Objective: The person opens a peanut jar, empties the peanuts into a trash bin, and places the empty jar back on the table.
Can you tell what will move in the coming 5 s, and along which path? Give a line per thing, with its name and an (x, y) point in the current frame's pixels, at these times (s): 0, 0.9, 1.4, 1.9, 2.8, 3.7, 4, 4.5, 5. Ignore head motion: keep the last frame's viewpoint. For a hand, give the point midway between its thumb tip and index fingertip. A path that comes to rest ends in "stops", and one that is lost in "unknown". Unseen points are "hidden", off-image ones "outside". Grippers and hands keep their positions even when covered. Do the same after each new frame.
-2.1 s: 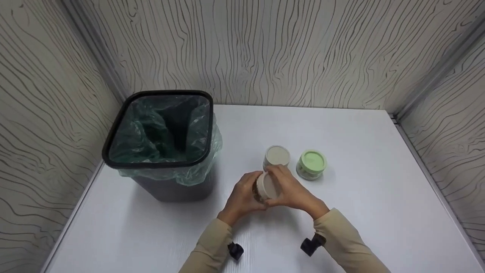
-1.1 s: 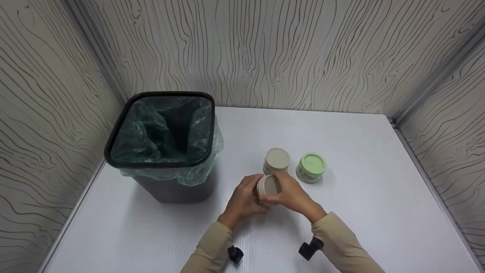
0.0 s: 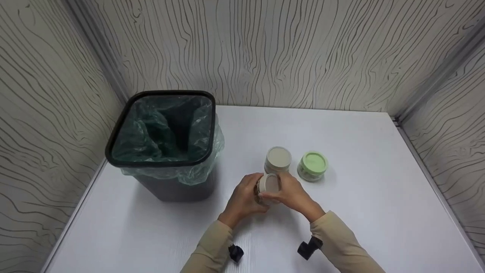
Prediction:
beige jar lid: (270, 186) (270, 185) (272, 183) (273, 181) (280, 189) (287, 190) (293, 190) (302, 189) (307, 190)
right hand: (272, 190) (272, 194) (274, 193) (275, 191) (282, 197) (292, 197) (299, 196) (308, 195) (315, 195)

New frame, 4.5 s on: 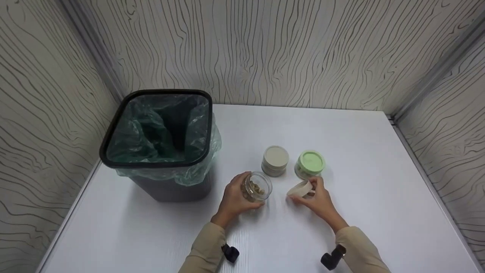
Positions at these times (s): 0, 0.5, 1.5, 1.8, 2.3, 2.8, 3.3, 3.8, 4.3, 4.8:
clear peanut jar: (256, 187) (257, 187) (256, 186) (254, 183) (250, 177) (252, 173) (254, 167) (257, 167) (252, 160) (244, 150)
beige jar lid: (300, 190) (305, 190) (307, 193) (307, 192) (314, 193) stops
right hand: (306, 194) (312, 194) (315, 199) (313, 197) (312, 188) (299, 189) (286, 186) (282, 188) (276, 186) (270, 184)

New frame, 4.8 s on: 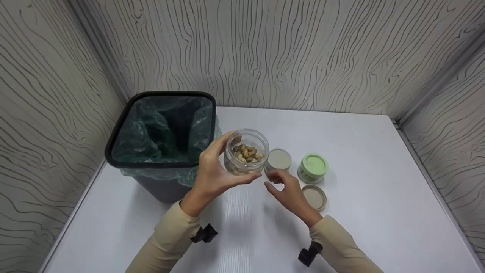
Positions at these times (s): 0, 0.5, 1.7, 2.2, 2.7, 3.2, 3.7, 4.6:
clear peanut jar: (246, 152) (232, 142) (188, 125) (181, 124) (168, 124) (163, 123) (160, 123) (150, 123)
black trash bin with green liner: (165, 146) (165, 146) (165, 146) (165, 146) (165, 146) (165, 146) (167, 146) (182, 143)
left hand: (253, 159) (240, 149) (197, 131) (189, 131) (176, 131) (172, 130) (169, 130) (158, 130)
right hand: (272, 186) (264, 186) (239, 179) (230, 174) (220, 165) (215, 158) (215, 158) (227, 152)

